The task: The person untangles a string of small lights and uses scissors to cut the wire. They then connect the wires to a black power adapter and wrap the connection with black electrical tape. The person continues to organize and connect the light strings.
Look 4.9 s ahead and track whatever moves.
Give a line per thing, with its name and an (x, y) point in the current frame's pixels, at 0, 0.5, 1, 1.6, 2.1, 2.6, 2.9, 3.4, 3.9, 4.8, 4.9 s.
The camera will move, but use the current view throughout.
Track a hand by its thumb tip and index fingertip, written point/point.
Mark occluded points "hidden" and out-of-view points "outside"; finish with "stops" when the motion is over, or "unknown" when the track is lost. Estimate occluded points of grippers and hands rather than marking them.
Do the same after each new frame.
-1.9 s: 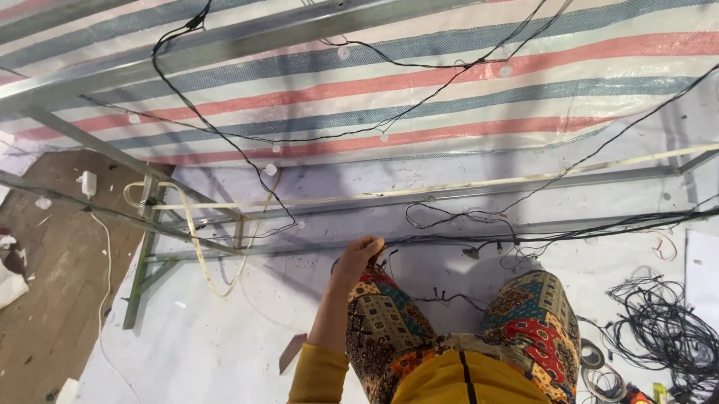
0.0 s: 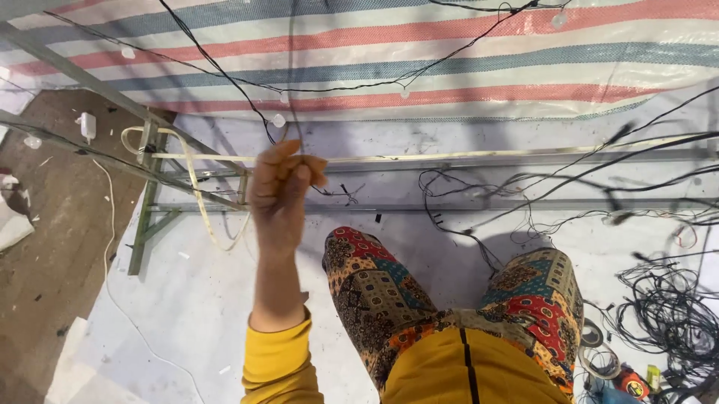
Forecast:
black power adapter: hidden (526, 180) (551, 179) (579, 169) (622, 155) (666, 137) outside outside (652, 157) (525, 191) (503, 197)
black string of small lights: (550, 196) (479, 213) (484, 212) (483, 209) (493, 203) (529, 209) (562, 196) (562, 198) (580, 198) (466, 200) (461, 201)
left hand: (305, 166)/(300, 140) (452, 222)/(451, 200) (453, 222)/(452, 223) (407, 207)/(405, 204) (418, 207)/(416, 201) (472, 251)/(475, 242) (475, 258)/(476, 253) (434, 243)/(431, 246) (431, 244)/(413, 247) (451, 216)/(445, 226) (458, 217)/(449, 226)

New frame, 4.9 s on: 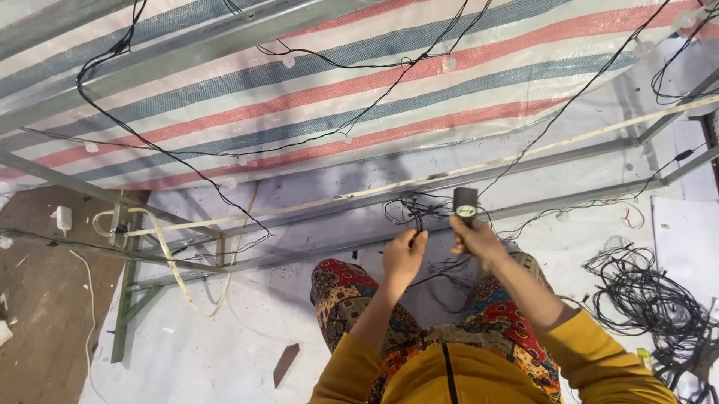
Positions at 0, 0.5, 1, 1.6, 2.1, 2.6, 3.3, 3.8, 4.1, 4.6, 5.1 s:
black power adapter: (465, 204) (450, 217) (487, 199) (603, 147) hidden hidden (576, 184) (672, 183) (656, 186) (510, 221) (487, 245)
black string of small lights: (427, 215) (437, 275) (438, 263) (522, 225) (633, 227) (573, 215) (494, 234) (527, 222) (511, 218) (432, 252) (419, 276)
left hand: (423, 232)/(420, 241) (436, 244)/(429, 246) (388, 235)/(390, 228) (453, 262)/(439, 233) (384, 248)/(385, 246) (302, 247)/(305, 242) (196, 305)/(200, 296) (159, 318)/(163, 311) unknown
right hand: (450, 214)/(455, 230) (431, 232)/(436, 243) (476, 209)/(474, 217) (581, 183)/(570, 170) unknown

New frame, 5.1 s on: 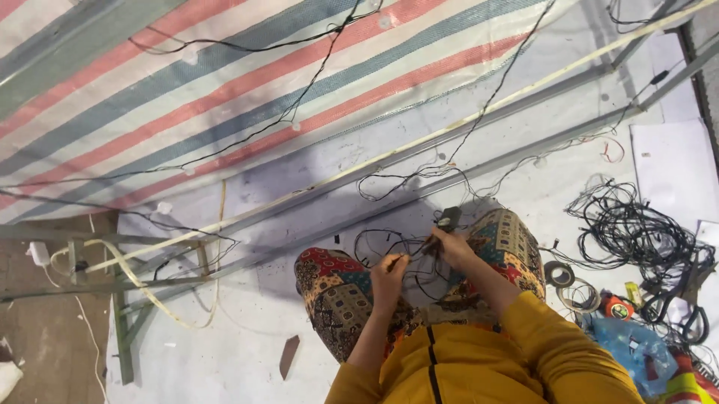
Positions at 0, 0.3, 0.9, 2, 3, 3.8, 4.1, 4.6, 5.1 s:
black power adapter: (447, 220) (415, 243) (415, 243) (415, 243) (415, 243) (415, 243) (415, 243) (459, 245) (404, 244)
black string of small lights: (404, 252) (412, 230) (401, 237) (400, 234) (399, 240) (433, 232) (424, 239) (431, 235) (431, 231)
left hand: (405, 256)/(404, 258) (395, 254)/(397, 257) (392, 261)/(389, 251) (399, 275)/(386, 254) (391, 273)/(399, 275) (397, 277)/(402, 289) (404, 276)/(412, 274) (402, 275)/(408, 271) (376, 269)/(380, 267)
right hand: (428, 223)/(438, 232) (419, 263)/(420, 239) (414, 261)/(411, 267) (413, 263)/(404, 257) (416, 268)/(409, 266) (423, 275)/(419, 273) (435, 279)/(432, 276) (460, 274)/(462, 261) (550, 291)/(555, 286)

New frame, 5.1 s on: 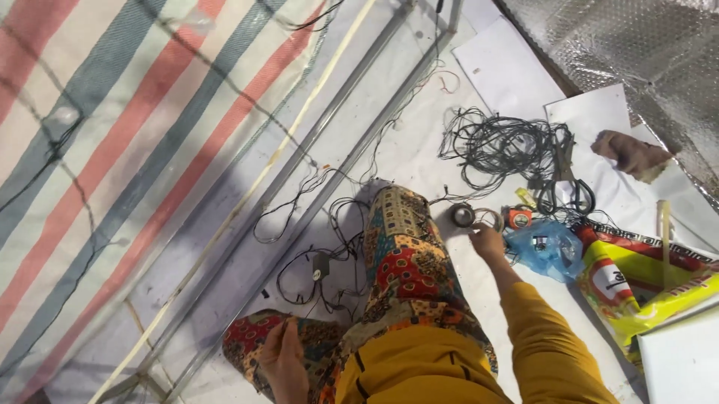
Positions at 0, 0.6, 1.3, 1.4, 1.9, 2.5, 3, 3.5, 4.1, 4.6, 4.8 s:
black power adapter: (320, 266) (320, 266) (320, 266) (320, 266) (320, 266) (232, 367) outside (237, 375) (293, 342) (300, 331) (303, 324)
black string of small lights: (324, 258) (327, 256) (314, 237) (309, 238) (300, 246) (299, 275) (289, 281) (292, 278) (283, 276) (299, 264) (295, 271)
yellow lighter: (525, 198) (525, 198) (520, 186) (519, 184) (516, 175) (432, 197) (358, 216) (357, 194) (345, 191) (388, 192) (451, 190)
left hand: (288, 328)/(293, 321) (288, 329)/(290, 326) (297, 322)/(301, 316) (292, 323)/(294, 316) (242, 359)/(240, 349) outside outside outside outside (222, 395)/(224, 387) (231, 386)/(233, 379)
right hand: (471, 234)/(473, 227) (528, 207)/(532, 208) (502, 210)/(517, 204) (500, 219)/(517, 208) (509, 180)/(510, 178) (358, 293)/(352, 286) (357, 227)/(354, 224) (349, 201)/(352, 203) (332, 198)/(336, 203) (382, 205)/(384, 188) (443, 199)/(442, 197)

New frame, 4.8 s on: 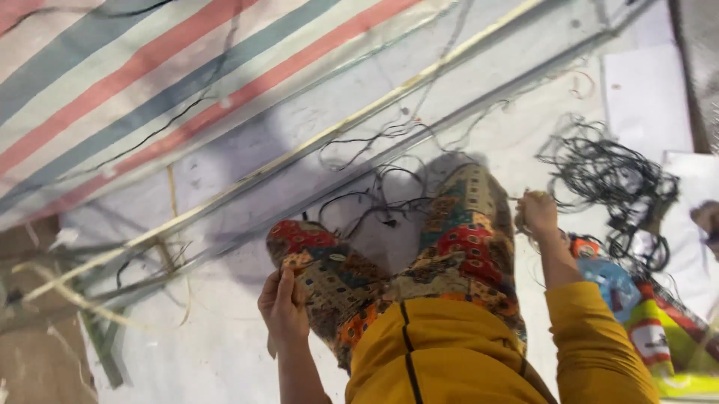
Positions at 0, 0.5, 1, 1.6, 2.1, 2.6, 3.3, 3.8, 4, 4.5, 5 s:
black power adapter: (332, 254) (347, 242) (366, 230) (385, 218) (379, 184) (384, 179) (391, 173) (411, 252) hidden hidden hidden
black string of small lights: (376, 202) (383, 199) (368, 213) (343, 219) (362, 218) (371, 213) (359, 220) (343, 221) (343, 223) (343, 220) (350, 212)
yellow lighter: (536, 195) (515, 256) hidden hidden hidden hidden hidden hidden hidden hidden (510, 261)
left hand: (283, 275)/(287, 270) (339, 259)/(345, 253) (368, 257)/(376, 256) (423, 259)/(417, 251) (437, 275)/(439, 277) (443, 263)/(430, 251) (439, 265)/(445, 258) (334, 249)/(351, 240) (346, 255)/(354, 237) (358, 259)/(360, 242) (367, 264)/(369, 257)
right hand: (521, 200)/(520, 198) (506, 257)/(514, 254) (394, 256)/(382, 243) (348, 166)/(349, 176) (373, 124)/(368, 125) (388, 154)/(385, 153) (375, 159)/(377, 157) (384, 244)/(370, 244) (380, 256)/(363, 253) (373, 256)/(364, 265) (371, 258)/(369, 258)

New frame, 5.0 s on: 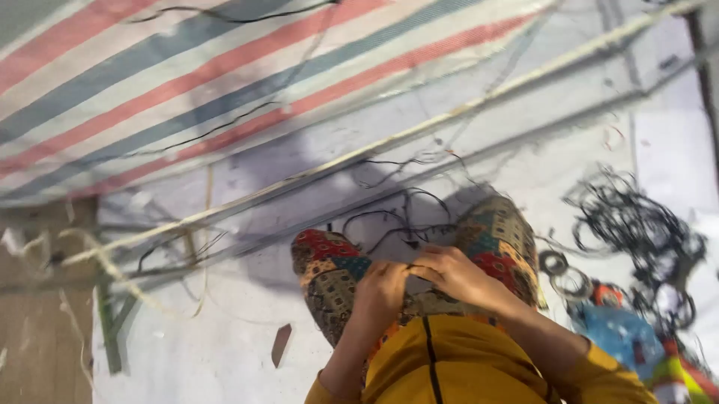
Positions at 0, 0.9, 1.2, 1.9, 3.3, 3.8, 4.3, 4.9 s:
black power adapter: hidden hidden hidden (437, 256) (391, 251) (388, 252) (381, 244) (388, 246)
black string of small lights: (395, 221) (425, 219) (424, 217) (422, 204) (394, 219) (386, 219) (390, 216) (391, 217)
black electrical tape roll: (553, 264) (553, 264) (553, 264) (539, 263) (408, 262) (398, 268) stops
left hand: (406, 274)/(408, 268) (404, 288)/(407, 279) (409, 287)/(410, 280) (401, 272)/(409, 276) (390, 259)/(398, 257) (394, 262)/(404, 261) (392, 255)/(401, 253) (393, 252)/(404, 252)
right hand: (413, 268)/(410, 268) (412, 285)/(413, 286) (418, 279)/(416, 275) (533, 286)/(527, 265) (417, 278)/(413, 273) (403, 281)/(397, 274) (399, 282)/(395, 276) (396, 275)/(394, 257)

